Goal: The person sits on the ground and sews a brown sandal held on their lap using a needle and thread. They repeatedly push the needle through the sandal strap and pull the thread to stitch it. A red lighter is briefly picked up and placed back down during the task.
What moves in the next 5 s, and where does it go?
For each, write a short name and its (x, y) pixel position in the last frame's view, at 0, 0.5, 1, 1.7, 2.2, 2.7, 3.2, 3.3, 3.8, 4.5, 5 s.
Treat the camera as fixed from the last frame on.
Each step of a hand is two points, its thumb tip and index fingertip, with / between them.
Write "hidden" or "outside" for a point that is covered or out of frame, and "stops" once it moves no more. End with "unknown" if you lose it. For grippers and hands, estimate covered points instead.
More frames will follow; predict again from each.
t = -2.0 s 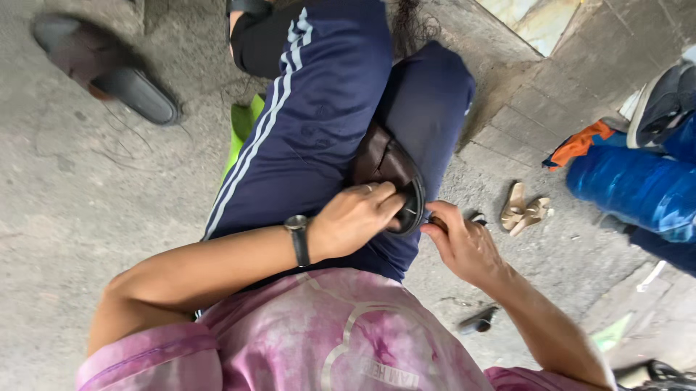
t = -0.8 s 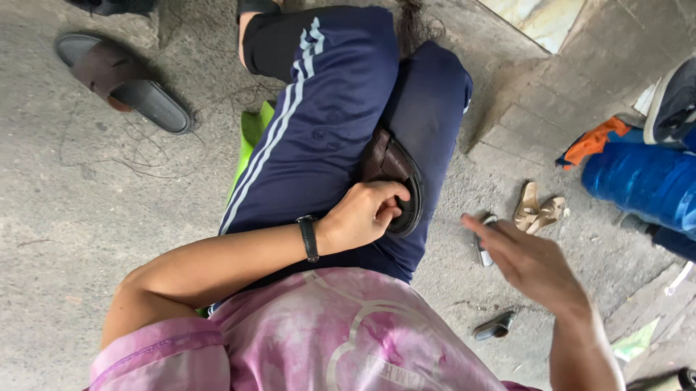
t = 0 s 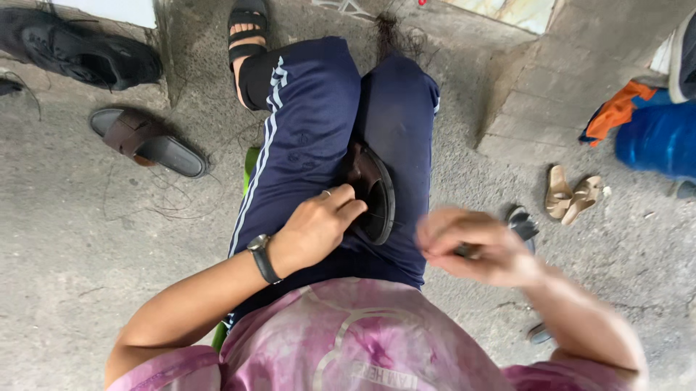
brown slide sandal: (372, 190) (375, 188) (375, 188) (374, 188) (375, 183) (373, 182) (377, 179) (376, 177) (369, 174) (362, 154) (372, 160)
sewing awl needle: (462, 250) (445, 237) (433, 226) (429, 223) (403, 218) (399, 216) (429, 219) (429, 218) (392, 214) (391, 224) (395, 220)
thin dark sewing thread: hidden (405, 207) (399, 220) hidden hidden hidden hidden hidden hidden hidden hidden
left hand: (344, 207)/(360, 213) (175, 119)/(196, 89) (362, 198)/(385, 211) (384, 235)/(354, 203) (387, 241)/(381, 198) (386, 238)/(382, 196) (399, 228)/(395, 195) (398, 230)/(394, 196) (398, 235)/(392, 196) (378, 239)/(388, 208) (380, 233)/(370, 233)
right hand: (422, 262)/(421, 259) (655, 61)/(649, 77) (412, 224)/(407, 217) (406, 224)/(401, 221) (425, 224)/(403, 212) (424, 219)/(396, 210) (442, 223)/(409, 207) (434, 222)/(408, 208) (410, 219)/(395, 204) (390, 231)/(390, 216) (397, 227)/(399, 221)

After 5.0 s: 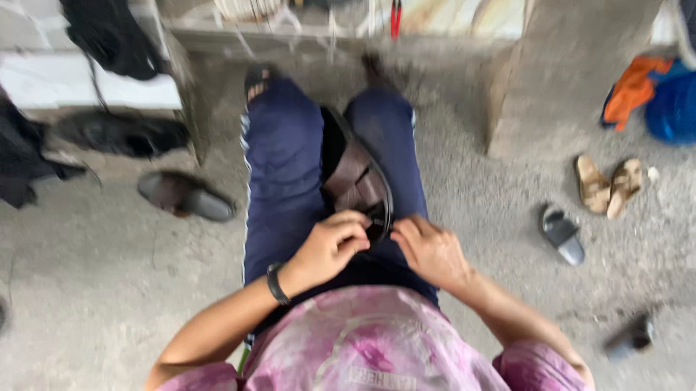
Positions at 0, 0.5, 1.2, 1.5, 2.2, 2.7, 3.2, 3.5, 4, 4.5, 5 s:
sewing awl needle: (391, 229) (404, 234) (425, 228) (415, 269) (447, 214) (474, 168) (411, 244) (410, 238) (418, 229) (381, 227) (414, 229)
thin dark sewing thread: hidden hidden (412, 230) (404, 227) (405, 217) (407, 209) hidden hidden hidden hidden hidden
left hand: (373, 241)/(364, 243) (376, 222)/(379, 227) (373, 222)/(383, 213) (368, 224)/(383, 215) (351, 224)/(358, 229) (343, 229)/(337, 189) (353, 227)/(357, 229) (373, 244)/(348, 224) (206, 168)/(203, 153) (375, 247)/(367, 211) (384, 246)/(378, 212)
right hand: (394, 235)/(396, 229) (395, 237)/(397, 222) (452, 240)/(428, 225) (410, 268)/(390, 250) (439, 216)/(430, 213) (460, 167)/(465, 150) (389, 250)/(386, 243) (386, 242)/(381, 236) (419, 245)/(416, 220) (401, 233)/(381, 222) (417, 233)/(391, 218)

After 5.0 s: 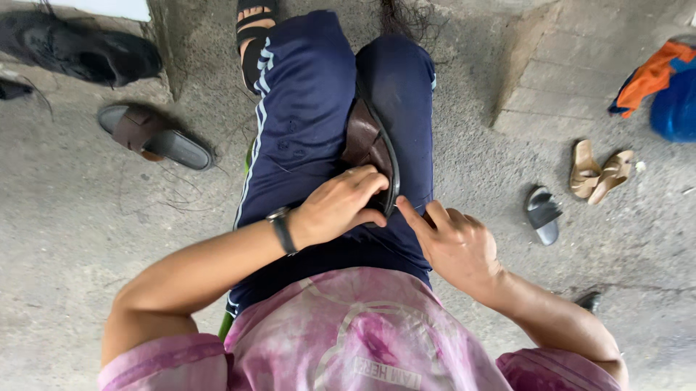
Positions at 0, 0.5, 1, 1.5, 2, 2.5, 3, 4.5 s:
brown slide sandal: (371, 147) (373, 139) (376, 143) (370, 145) (373, 147) (373, 152) (373, 148) (368, 167)
sewing awl needle: (424, 215) (425, 210) (425, 206) (405, 210) (400, 212) (434, 211) (416, 219) (426, 203)
left hand: (386, 227)/(384, 190) (393, 231)/(388, 185) (381, 210)/(368, 205) (378, 207)/(385, 205) (379, 218)/(379, 197) (372, 210)/(398, 195) (352, 204)/(392, 192) (353, 214)/(344, 199)
right hand: (426, 219)/(400, 200) (404, 208)/(394, 190) (415, 212)/(422, 190) (401, 219)/(406, 204) (402, 221)/(403, 208) (466, 232)/(439, 213) (403, 220)/(403, 208) (399, 218)/(404, 178)

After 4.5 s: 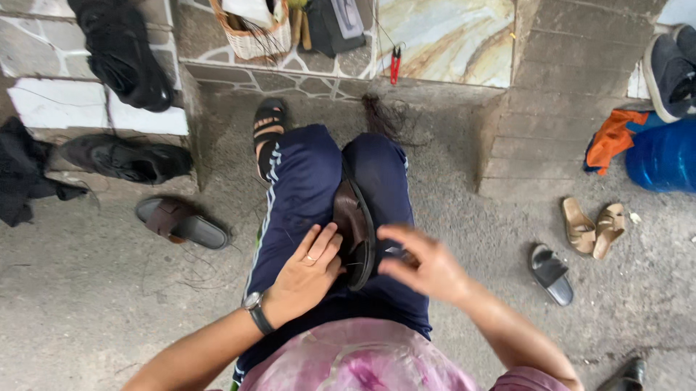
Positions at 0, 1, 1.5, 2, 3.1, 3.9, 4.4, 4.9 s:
brown slide sandal: (355, 228) (351, 210) (353, 214) (350, 212) (356, 202) (356, 209) (345, 209) (354, 212)
sewing awl needle: (400, 253) (401, 264) (382, 258) (375, 259) (383, 261) (408, 273) (398, 274) (382, 270)
left hand: (345, 269)/(336, 257) (366, 284)/(338, 259) (348, 254)/(338, 232) (364, 281)/(354, 243) (380, 286)/(376, 239) (351, 273)/(353, 277) (365, 290)/(369, 290) (363, 282)/(364, 267)
right hand: (380, 268)/(380, 234) (380, 266)/(372, 263) (398, 266)/(380, 251) (391, 264)/(372, 253) (384, 266)/(380, 251) (398, 277)/(404, 260) (392, 279)/(394, 266) (387, 279)/(385, 266)

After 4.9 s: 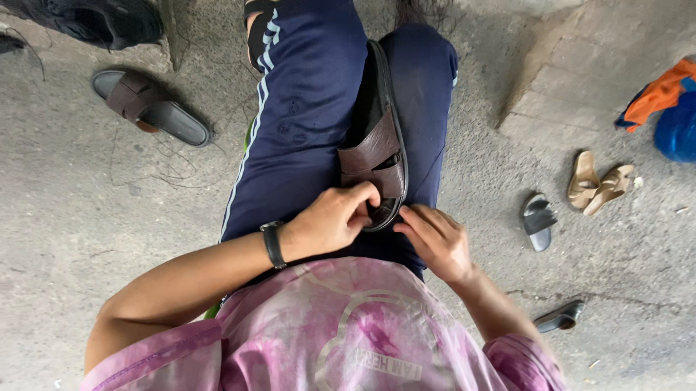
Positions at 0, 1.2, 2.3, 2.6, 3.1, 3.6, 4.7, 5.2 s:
sewing awl needle: (396, 214) (449, 247) (426, 237) (427, 233) (416, 226) (396, 215) (400, 205) (414, 207)
thin dark sewing thread: hidden hidden hidden hidden (405, 185) (340, 191) hidden hidden
left hand: (370, 222)/(375, 206) (363, 205)/(367, 209) (373, 223)/(398, 225) (369, 212)/(363, 211) (377, 215)/(347, 198) (316, 168)/(305, 145) (395, 223)/(388, 179) (390, 221)/(385, 182)
right hand: (399, 224)/(401, 210) (421, 253)/(417, 248) (404, 235)/(400, 225) (406, 228)/(398, 223) (393, 222)/(391, 217) (412, 227)/(402, 211) (415, 221)/(399, 196) (407, 216)/(411, 194)

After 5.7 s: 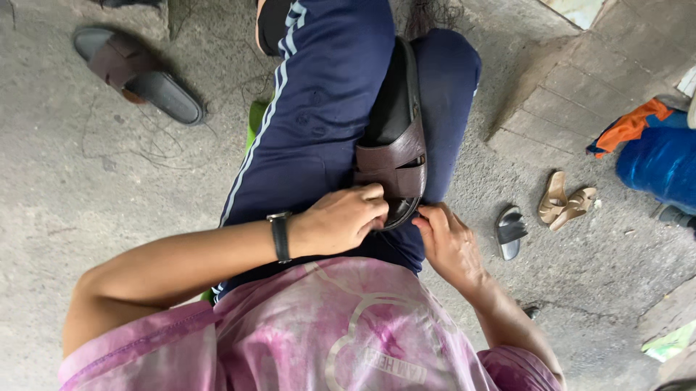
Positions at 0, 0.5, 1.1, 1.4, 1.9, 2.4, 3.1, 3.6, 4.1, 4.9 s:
sewing awl needle: (416, 214) (423, 218) (415, 211) (410, 211) (423, 214) (420, 214) (416, 213) (418, 214) (411, 212) (429, 249)
left hand: (384, 226)/(373, 222) (392, 232)/(407, 182) (394, 233)/(413, 182) (400, 236)/(414, 179) (399, 231)/(413, 188) (405, 234)/(417, 183) (404, 225)/(407, 211) (408, 236)/(412, 234) (391, 218)/(400, 202) (396, 194)/(404, 194)
right hand: (413, 222)/(421, 211) (420, 226)/(417, 203) (425, 226)/(413, 205) (407, 220)/(411, 202) (419, 222)/(426, 204) (431, 224)/(420, 204) (418, 223)/(421, 209) (415, 220)/(419, 205) (416, 224)/(419, 209) (412, 251)/(403, 238)

